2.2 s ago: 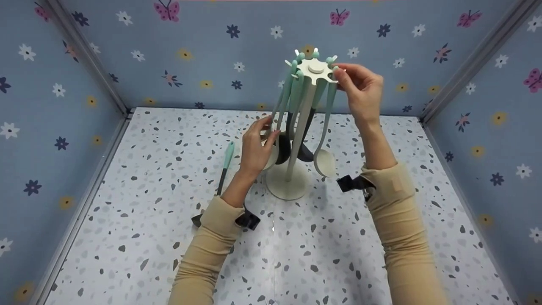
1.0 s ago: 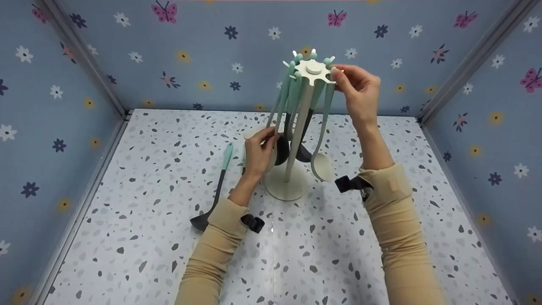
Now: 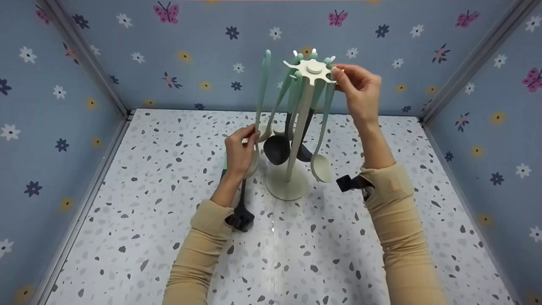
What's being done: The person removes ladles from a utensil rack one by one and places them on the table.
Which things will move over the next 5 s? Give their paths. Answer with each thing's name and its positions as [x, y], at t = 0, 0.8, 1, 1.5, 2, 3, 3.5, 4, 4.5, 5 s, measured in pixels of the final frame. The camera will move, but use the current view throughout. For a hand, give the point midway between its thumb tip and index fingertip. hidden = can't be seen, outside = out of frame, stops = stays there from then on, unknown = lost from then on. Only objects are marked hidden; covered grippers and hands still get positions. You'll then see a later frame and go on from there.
cream ladle with mint handle: [257, 121] [219, 137] [212, 145] [202, 157] [196, 170] [198, 179] [198, 180] [199, 180] [195, 188] [195, 188]
left hand: [253, 125] [215, 137] [209, 143] [196, 156] [188, 170] [188, 177] [188, 176] [191, 178] [207, 160] [233, 145]

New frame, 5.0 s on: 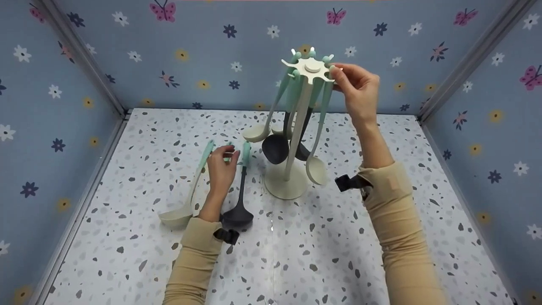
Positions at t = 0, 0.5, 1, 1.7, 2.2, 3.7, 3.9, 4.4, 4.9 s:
black ladle with mint handle: [285, 120] [285, 120] [285, 120] [286, 120] [286, 121] [259, 132] [245, 134] [216, 137] [185, 145]
left hand: [232, 145] [254, 137] [271, 130] [281, 123] [281, 125] [256, 140] [242, 141] [211, 142] [179, 150]

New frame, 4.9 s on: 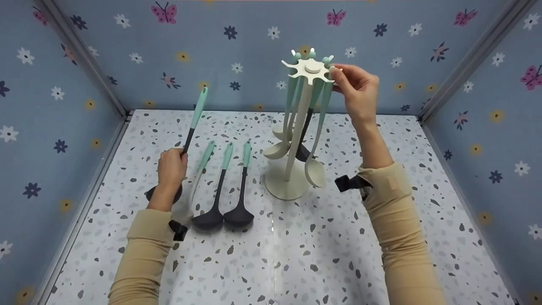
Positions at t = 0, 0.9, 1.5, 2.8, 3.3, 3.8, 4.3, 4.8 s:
black ladle with mint handle: [186, 146] [167, 168] [169, 176] [171, 178] [171, 178] [169, 182] stops
left hand: [181, 151] [157, 172] [160, 178] [163, 181] [165, 175] [178, 160] [201, 137] [235, 114]
right hand: [325, 67] [325, 67] [325, 66] [325, 67] [325, 67] [324, 75] [323, 94] [321, 117]

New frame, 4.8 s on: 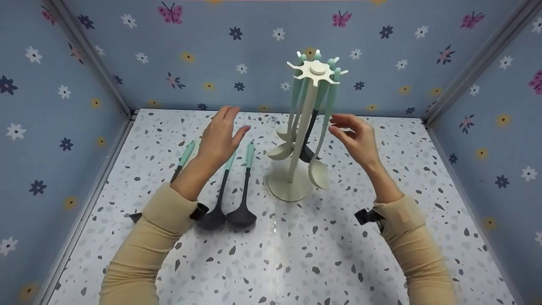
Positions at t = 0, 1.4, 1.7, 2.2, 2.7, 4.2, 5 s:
cream ladle with mint handle: [324, 133] [324, 133] [323, 134] [323, 134] [325, 135] [339, 135] [339, 155]
left hand: [240, 114] [306, 70] stops
right hand: [325, 119] [312, 144] [310, 145] [309, 148] [312, 148] [325, 149] [327, 164]

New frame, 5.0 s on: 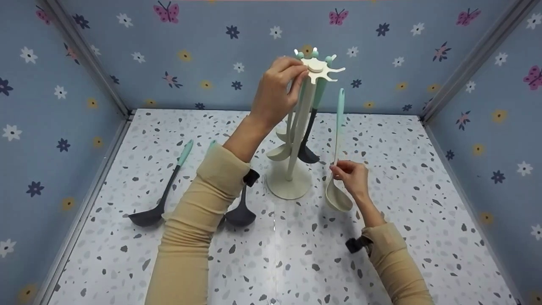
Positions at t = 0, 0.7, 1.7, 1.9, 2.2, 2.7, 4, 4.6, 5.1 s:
cream ladle with mint handle: [337, 152] [330, 169] [328, 183] stops
right hand: [326, 161] [324, 176] [323, 188] [324, 189] [324, 190] [325, 191] [328, 151] [337, 112] [339, 80]

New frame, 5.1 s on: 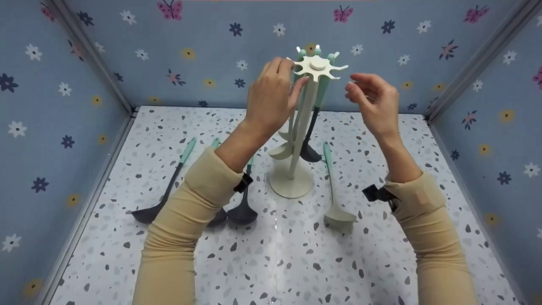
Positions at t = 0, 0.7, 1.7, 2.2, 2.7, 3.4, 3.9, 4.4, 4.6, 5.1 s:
left hand: [295, 70] [293, 72] [285, 56] [281, 56] [288, 68] [287, 65] [286, 57] [287, 52] [285, 51] [293, 56]
right hand: [342, 78] [336, 65] [322, 78] [340, 63] [331, 52] [332, 57] [334, 66] [330, 72] [331, 72] [336, 83]

